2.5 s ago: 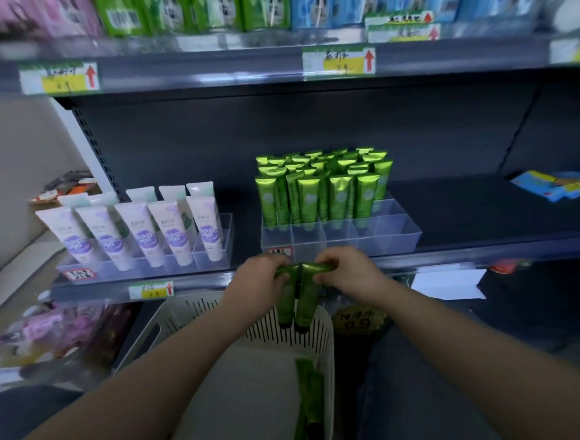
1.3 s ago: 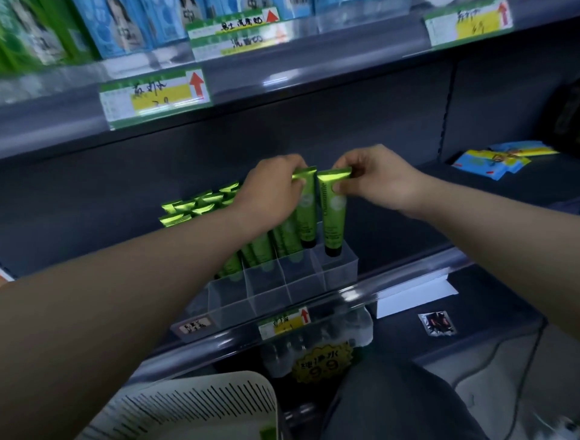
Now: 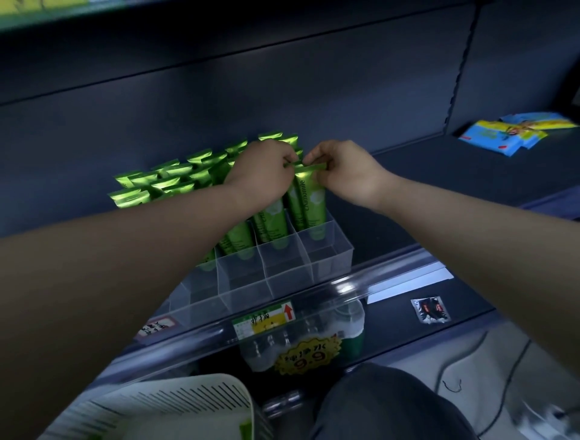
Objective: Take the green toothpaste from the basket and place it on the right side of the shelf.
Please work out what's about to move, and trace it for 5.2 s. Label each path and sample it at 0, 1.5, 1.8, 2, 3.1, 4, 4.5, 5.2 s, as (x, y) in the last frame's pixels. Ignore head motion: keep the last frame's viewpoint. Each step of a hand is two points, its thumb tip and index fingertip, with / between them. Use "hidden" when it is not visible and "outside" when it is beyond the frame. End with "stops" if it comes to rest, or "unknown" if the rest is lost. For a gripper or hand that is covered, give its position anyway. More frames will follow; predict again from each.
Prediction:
green toothpaste tube: (314, 201) (337, 185) stops
left hand: (288, 160)/(298, 157) (102, 393)/(84, 312) outside/(39, 385) outside/(45, 413) outside outside outside outside
right hand: (319, 171)/(304, 163) (113, 403)/(119, 304) outside/(100, 364) outside/(111, 395) outside outside outside outside

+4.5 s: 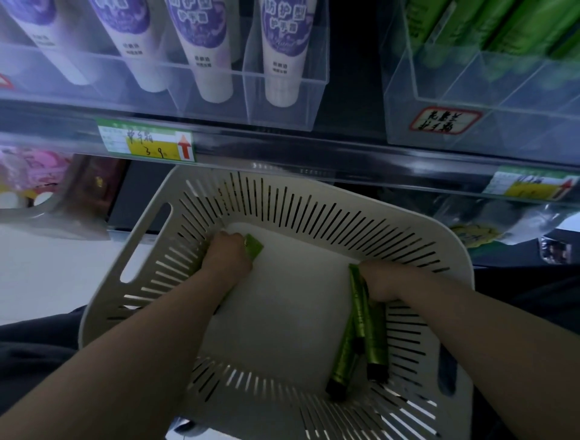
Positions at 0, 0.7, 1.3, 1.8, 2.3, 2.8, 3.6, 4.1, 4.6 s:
green toothpaste tube: (243, 261) (254, 286) (308, 293) (415, 251) outside outside (462, 7) (461, 12) (452, 16)
green toothpaste tube: (358, 307) (357, 331) (359, 322) (461, 260) outside outside (544, 20) (566, 28) (545, 31)
left hand: (247, 258)/(239, 240) (264, 258)/(261, 247) (311, 260)/(304, 264) (419, 184)/(417, 185) outside unknown
right hand: (369, 297)/(369, 296) (356, 307)/(348, 295) (365, 293)/(364, 284) (480, 210)/(492, 205) outside outside outside outside unknown

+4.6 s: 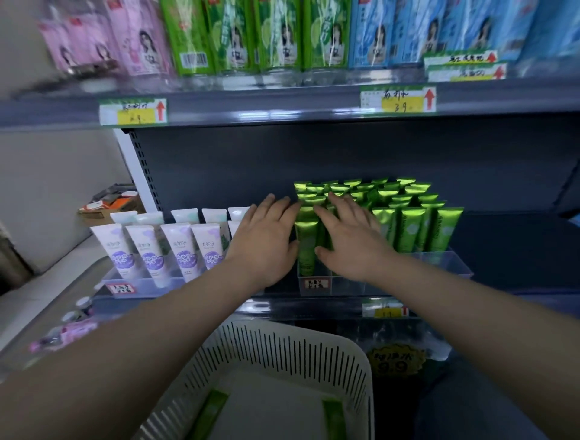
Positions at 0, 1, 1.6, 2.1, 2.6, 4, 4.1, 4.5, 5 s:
green toothpaste tube: (208, 415) (208, 415) (208, 415) (204, 429) outside (231, 412) (238, 406) (264, 367) (328, 316)
green toothpaste tube: (334, 420) (334, 420) (334, 420) outside outside (322, 439) (317, 429) (322, 382) (373, 316)
left hand: (299, 236)/(299, 194) (238, 355)/(247, 309) (227, 383)/(234, 363) unknown
right hand: (312, 246)/(313, 199) (293, 382)/(286, 326) (312, 406)/(302, 389) (322, 414)/(322, 415) (332, 420)/(326, 404) (316, 404)/(308, 399) (311, 393)/(306, 388) (319, 352)/(320, 347) (374, 282)/(375, 280)

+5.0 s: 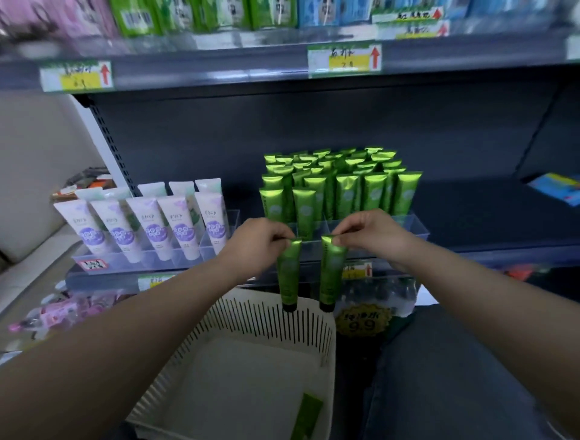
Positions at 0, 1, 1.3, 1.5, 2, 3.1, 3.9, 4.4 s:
green toothpaste tube: (289, 275) (339, 205) (338, 211) stops
green toothpaste tube: (331, 273) (377, 204) (369, 210) stops
green toothpaste tube: (307, 417) (307, 417) (307, 417) (307, 417) (307, 417) (307, 417) (307, 417) (297, 438)
left hand: (288, 238)/(294, 234) (336, 175)/(340, 173) (337, 184)/(341, 181) (338, 184)/(341, 181) (338, 194)/(341, 164) (278, 300)/(268, 247) (274, 373)/(262, 334) (284, 396)/(272, 396)
right hand: (332, 242)/(332, 239) (380, 175)/(379, 173) (371, 182)/(368, 180) (370, 183)/(365, 178) (362, 187)/(369, 155) (278, 318)/(282, 259) (284, 384)/(275, 337) (304, 393)/(309, 394)

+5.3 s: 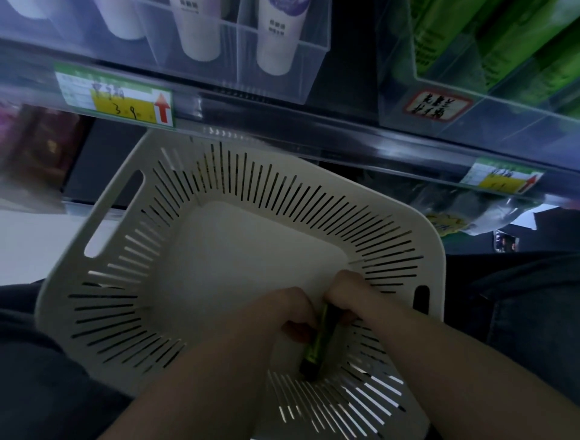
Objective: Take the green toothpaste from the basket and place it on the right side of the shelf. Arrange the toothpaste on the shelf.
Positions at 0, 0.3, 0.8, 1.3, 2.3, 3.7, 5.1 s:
green toothpaste tube: (320, 340) (317, 339) (305, 318) (319, 281) outside outside outside
left hand: (315, 324)/(309, 327) (312, 322)/(310, 321) (310, 292)/(307, 287) (337, 258)/(336, 256) outside outside (506, 106)/outside
right hand: (334, 294)/(335, 298) (330, 295)/(330, 301) (320, 291)/(322, 284) (349, 260)/(351, 265) outside outside outside

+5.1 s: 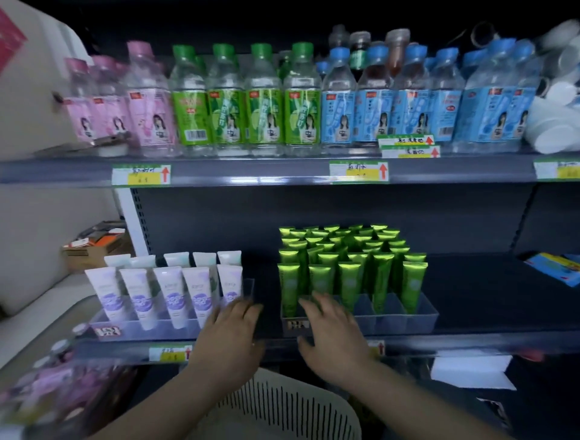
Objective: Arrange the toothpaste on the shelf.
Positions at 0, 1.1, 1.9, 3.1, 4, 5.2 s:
white tube with green leaf print: (119, 261) (119, 261) (119, 261) (119, 261) (121, 261) (130, 267)
left hand: (267, 333)/(264, 293) (144, 344)/(144, 307) (96, 328)/(108, 291) (101, 280)/(119, 264) (122, 256)/(133, 233) (119, 255)/(136, 251)
right hand: (295, 332)/(298, 292) (169, 346)/(174, 308) (123, 314)/(122, 284) (130, 276)/(129, 274) (132, 258)/(130, 247) (145, 257)/(143, 256)

